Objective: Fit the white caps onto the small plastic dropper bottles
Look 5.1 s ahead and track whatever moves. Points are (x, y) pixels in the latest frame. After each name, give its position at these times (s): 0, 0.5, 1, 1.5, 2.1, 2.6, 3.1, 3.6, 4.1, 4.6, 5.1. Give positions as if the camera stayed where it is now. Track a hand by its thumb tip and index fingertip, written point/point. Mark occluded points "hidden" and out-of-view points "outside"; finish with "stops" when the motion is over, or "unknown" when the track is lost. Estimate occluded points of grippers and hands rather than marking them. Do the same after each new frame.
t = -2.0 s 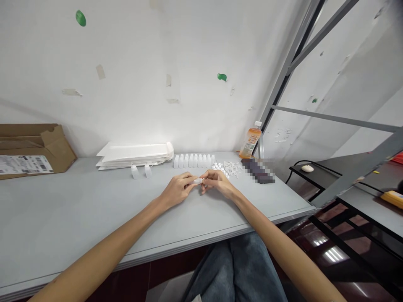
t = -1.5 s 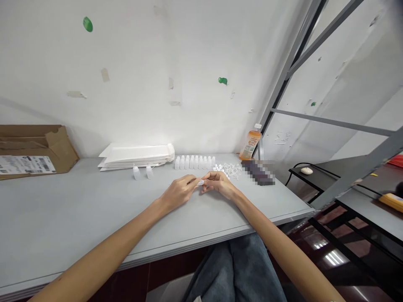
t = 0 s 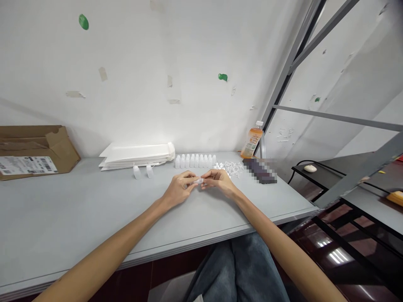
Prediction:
small translucent dropper bottle: (197, 181) (200, 182) (191, 173) (189, 174) (190, 176) (189, 177) (193, 178) stops
small white cap: hidden hidden hidden hidden (223, 170) (205, 170) (198, 175) (196, 176) stops
left hand: (197, 182)/(203, 181) (195, 185)/(206, 185) (194, 177)/(194, 173) (195, 176)/(194, 167) (194, 172)/(189, 182) (196, 176)/(194, 180) (198, 178)/(197, 181) stops
right hand: (203, 181)/(203, 179) (205, 182)/(205, 178) (220, 164)/(219, 164) (226, 173)/(224, 172) (224, 170)/(222, 172) (209, 168)/(209, 170) (201, 172)/(201, 173) (199, 177)/(195, 175) (197, 180)/(196, 178) (197, 173)/(202, 185) (195, 177)/(196, 180)

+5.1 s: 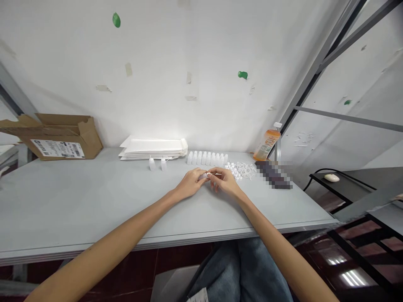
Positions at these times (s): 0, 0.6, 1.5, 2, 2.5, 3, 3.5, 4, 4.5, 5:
right hand: (207, 174)/(207, 177) (208, 174)/(208, 178) (209, 173)/(212, 183) (207, 174)/(213, 184) (207, 174)/(212, 183) (209, 172)/(214, 183) (211, 169)/(217, 182) (216, 167)/(214, 167) (214, 169)/(214, 170) (215, 168)/(213, 170)

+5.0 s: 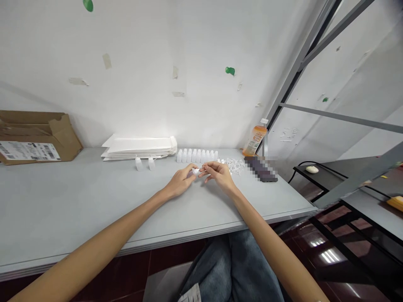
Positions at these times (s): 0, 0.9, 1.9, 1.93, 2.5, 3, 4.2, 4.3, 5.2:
small translucent dropper bottle: (194, 172) (194, 172) (194, 173) (194, 173) (185, 165) (166, 164) (157, 163) stops
small white cap: (197, 171) (197, 171) (197, 172) (197, 172) (187, 161) (167, 159) (157, 158) stops
left hand: (195, 175)/(199, 172) (195, 175)/(199, 173) (196, 176)/(200, 175) (196, 176)/(201, 175) (188, 167)/(188, 164) (170, 165)/(166, 170) (182, 169)/(173, 179) (185, 171)/(177, 182) (197, 173)/(194, 167)
right hand: (204, 166)/(203, 168) (203, 166)/(203, 169) (201, 169)/(200, 172) (202, 168)/(200, 171) (201, 171)/(201, 174) (201, 173)/(202, 178) (217, 164)/(213, 166) (222, 162)/(219, 162) (203, 164)/(204, 165)

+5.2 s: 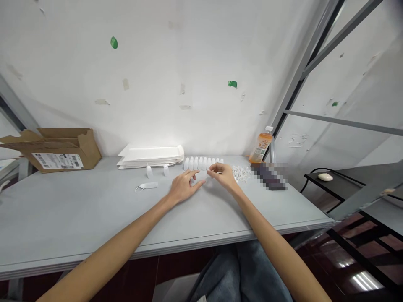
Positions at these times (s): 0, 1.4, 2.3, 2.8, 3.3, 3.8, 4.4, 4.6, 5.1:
white nozzle cap with tether: hidden hidden (242, 176) (245, 162) (204, 178) stops
right hand: (208, 171)/(209, 172) (250, 169)/(249, 169) (244, 177)/(241, 177) (244, 161)/(243, 163) (206, 177)/(205, 178) (207, 178)/(203, 179) (205, 177)/(201, 178) (205, 179)/(201, 179) (204, 178)/(198, 176)

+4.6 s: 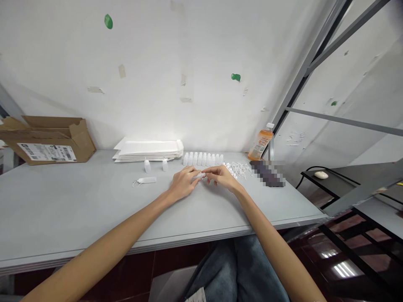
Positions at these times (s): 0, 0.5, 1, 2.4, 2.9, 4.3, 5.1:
left hand: (199, 178)/(203, 174) (200, 176)/(201, 176) (200, 173)/(202, 168) (201, 171)/(201, 180) (199, 169)/(196, 181) (201, 182)/(198, 186) (205, 173)/(206, 180)
right hand: (205, 175)/(201, 175) (204, 173)/(198, 172) (205, 175)/(200, 175) (203, 178)/(203, 181) (202, 181)/(200, 183) (205, 182)/(204, 182) (206, 176)/(204, 175)

